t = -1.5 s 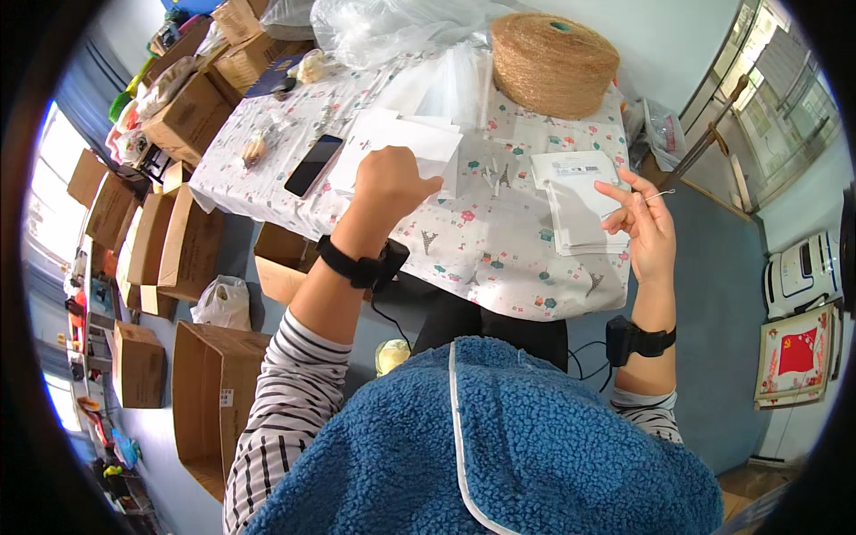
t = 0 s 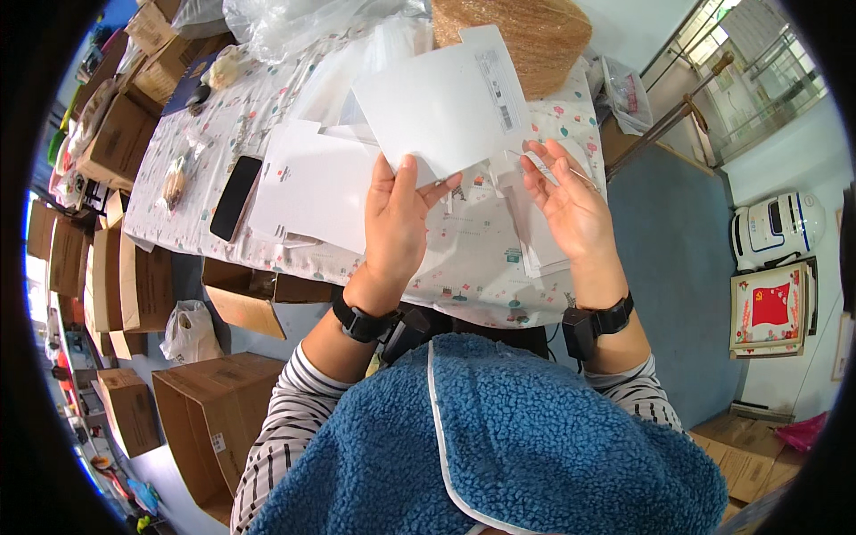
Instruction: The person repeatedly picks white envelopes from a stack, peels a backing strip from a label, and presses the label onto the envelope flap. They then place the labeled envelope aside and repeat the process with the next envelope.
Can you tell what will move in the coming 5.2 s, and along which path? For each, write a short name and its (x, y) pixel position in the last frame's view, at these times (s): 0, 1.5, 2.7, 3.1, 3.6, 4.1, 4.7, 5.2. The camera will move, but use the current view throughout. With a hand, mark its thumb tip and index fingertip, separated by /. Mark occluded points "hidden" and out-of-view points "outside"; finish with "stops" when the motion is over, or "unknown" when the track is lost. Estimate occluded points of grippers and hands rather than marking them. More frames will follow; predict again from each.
white card envelope with barcode label: (441, 107) (484, 208) (555, 197) (554, 210) (542, 230) stops
white card envelope with barcode label: (316, 183) (316, 183) (316, 183) (316, 183) (318, 184) (316, 178) (408, 134) (477, 162)
thin metal pick tool: (568, 169) (553, 146) (609, 128) (597, 138) (617, 135) (566, 144) (553, 138) (569, 169)
left hand: (405, 154)/(418, 133) (474, 189)/(469, 145) (478, 199)/(472, 170) (387, 165)/(338, 153) (395, 177)/(337, 175) (385, 152)/(342, 174) (337, 166)/(368, 163) (472, 202)/(473, 185)
right hand: (564, 161)/(545, 142) (528, 142)/(521, 126) (601, 122)/(592, 111) (583, 140)/(577, 132) (603, 133)/(597, 126) (560, 141)/(551, 134) (560, 147)/(556, 133) (550, 167)/(541, 158)

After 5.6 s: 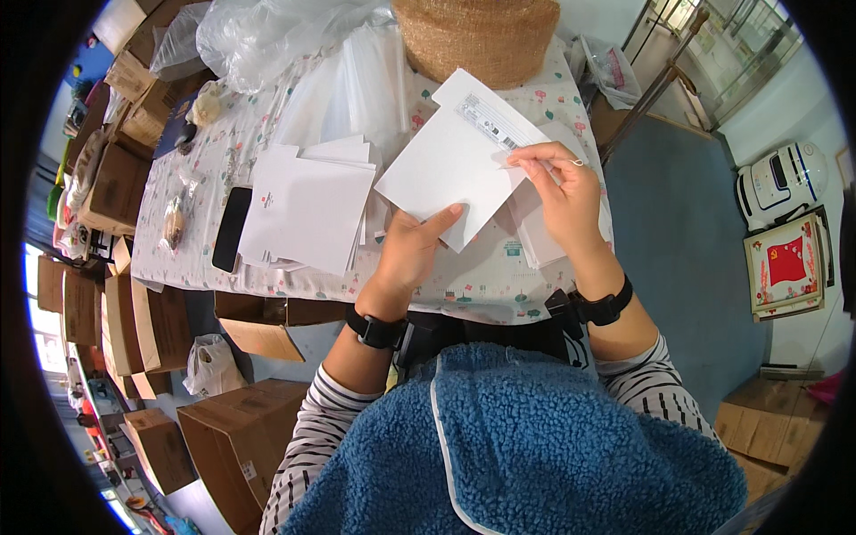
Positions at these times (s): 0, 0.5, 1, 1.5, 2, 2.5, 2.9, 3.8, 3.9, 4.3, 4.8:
thin metal pick tool: (522, 165) (515, 165) (512, 166) (539, 152) (523, 153) (553, 117) (507, 110) (494, 122) (501, 114) (504, 120) (541, 107)
right hand: (527, 159)/(516, 158) (520, 160)/(510, 158) (514, 163)/(508, 158) (532, 148)/(523, 146) (525, 155)/(520, 150) (530, 118)/(518, 116) (505, 114)/(492, 114) (498, 120)/(489, 117) (502, 118)/(492, 114) (496, 124)/(485, 123) (518, 109)/(507, 103)

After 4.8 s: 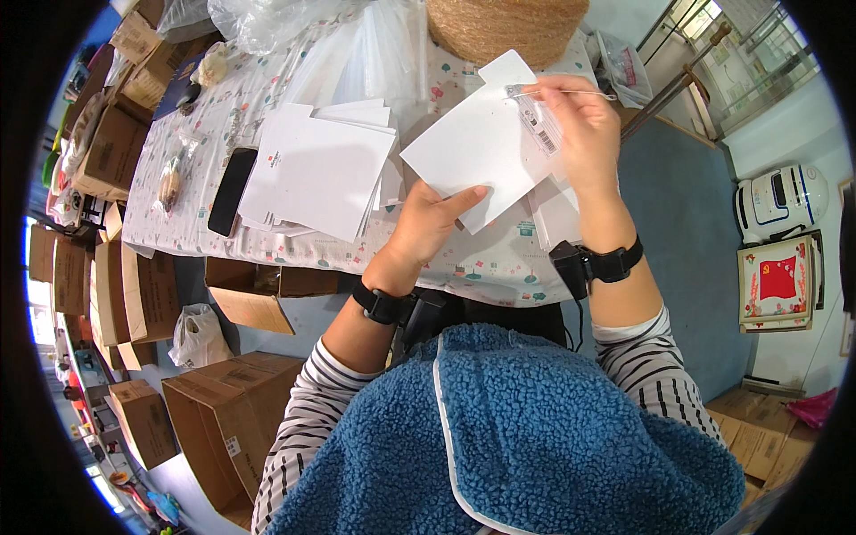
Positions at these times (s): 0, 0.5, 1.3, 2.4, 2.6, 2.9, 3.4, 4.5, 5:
white card envelope with barcode label: (484, 142) (484, 139) (483, 138) (483, 138) (482, 136) (489, 135) (499, 142) stops
thin metal pick tool: (568, 91) (578, 101) (587, 105) (554, 102) hidden hidden hidden hidden hidden
left hand: (484, 190)/(481, 160) (479, 184)/(480, 163) (479, 184)/(481, 166) (480, 184)/(482, 167) (477, 179)/(480, 160) (465, 183)/(470, 151) (462, 190)/(468, 153) (468, 191)/(474, 158) (469, 193)/(475, 161)
right hand: (546, 90)/(535, 83) (575, 95)/(565, 86) (571, 96)/(559, 90) (557, 102)/(546, 94) (593, 87)/(569, 77) (572, 93)/(553, 84) (566, 116)/(538, 101) (568, 121)/(540, 104) (573, 106)/(541, 105)

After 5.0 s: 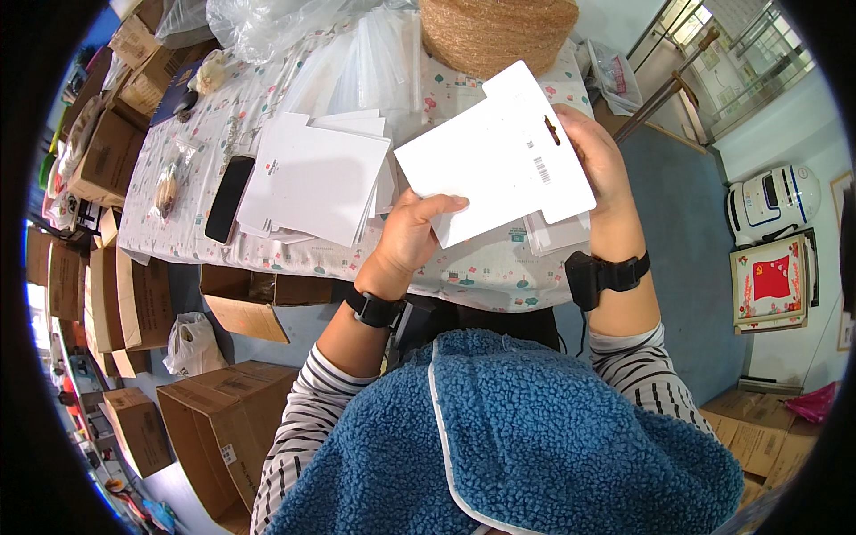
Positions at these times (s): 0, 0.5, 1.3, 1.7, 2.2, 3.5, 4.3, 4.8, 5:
white card envelope with barcode label: (494, 156) (492, 160) (478, 152) (434, 129) (590, 122) (546, 180) stops
left hand: (462, 200)/(467, 170) (461, 203)/(467, 169) (449, 200)/(451, 164) (427, 181)/(426, 149) (562, 250)/(574, 197) (368, 201)/(313, 180) (389, 185)/(333, 193) (329, 169)/(263, 162) (279, 181)/(234, 188)
right hand: (562, 115)/(531, 115) (545, 123)/(537, 129) (560, 121)/(534, 115) (528, 137)/(505, 135) (626, 128)/(614, 121) (598, 164)/(599, 146) (627, 140)/(598, 139) (628, 143)/(597, 144) (617, 140)/(583, 149)

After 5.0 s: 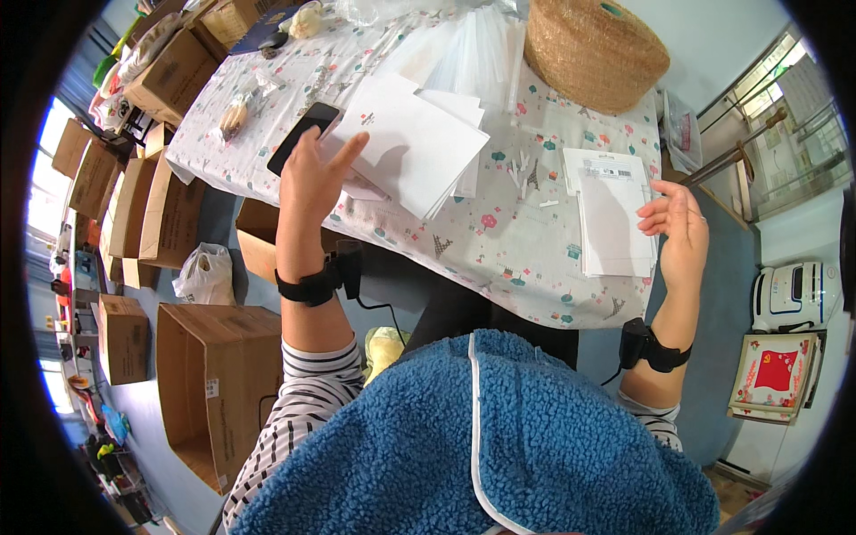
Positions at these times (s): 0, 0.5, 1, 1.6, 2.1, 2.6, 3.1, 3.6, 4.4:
white card envelope with barcode label: (411, 144) (413, 144) (418, 107) (603, 186) (609, 168) (564, 120) (576, 118) (573, 120) (600, 177)
thin metal pick tool: hidden hidden hidden (676, 209) (677, 210) (679, 212) (610, 194) (590, 190) hidden
left hand: (365, 136)/(312, 131) (358, 161)/(324, 148) (346, 120)/(329, 105) (529, 214)/(537, 213) (553, 204)/(558, 156) (534, 164)/(552, 154) (541, 166)/(562, 162) (537, 165)/(564, 164) (554, 202)/(553, 199)
right hand: (681, 189)/(650, 189) (632, 177)/(606, 177) (653, 187)/(627, 174) (675, 191)/(651, 175) (653, 174)/(651, 157) (658, 186)/(627, 163) (588, 183)/(581, 168) (583, 187)/(575, 170) (616, 168)/(626, 113)

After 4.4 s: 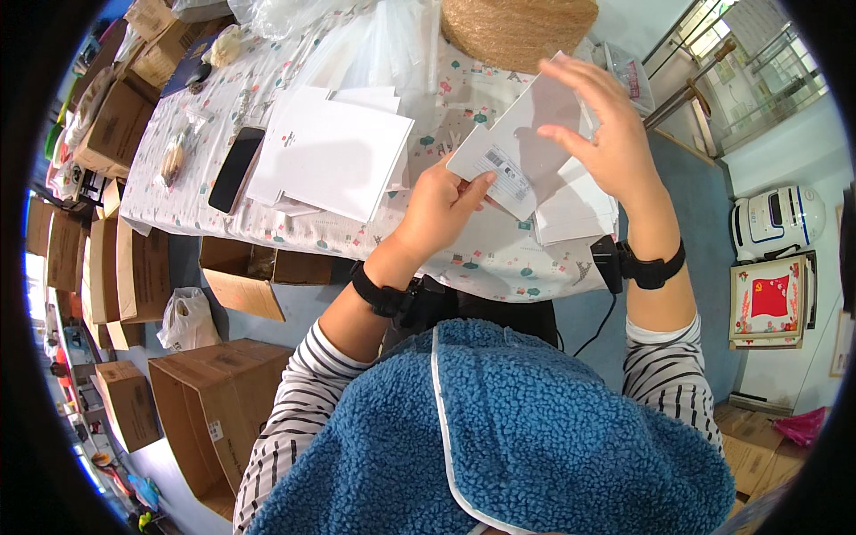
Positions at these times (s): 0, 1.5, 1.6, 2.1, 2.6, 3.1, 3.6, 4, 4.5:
white card envelope with barcode label: (524, 140) (582, 162) (577, 159) (553, 174) stops
white card envelope with barcode label: (336, 152) (336, 152) (336, 152) (336, 152) (328, 150) (328, 152) (328, 151) (247, 118) (453, 85)
left hand: (492, 175)/(492, 173) (475, 172)/(477, 150) (481, 177)/(486, 153) (385, 173)/(333, 154) (391, 176)/(347, 170) (391, 173)/(344, 152) (382, 172)/(343, 164) (244, 150)/(247, 159) (415, 157)/(414, 159)
right hand: (550, 127)/(549, 67) (634, 154)/(627, 152) (627, 154)/(621, 153) (618, 173)/(621, 167) (529, 149)/(522, 138) (410, 136)/(406, 148) (411, 142)/(406, 150) (416, 136)/(407, 147) (539, 105)/(518, 99)

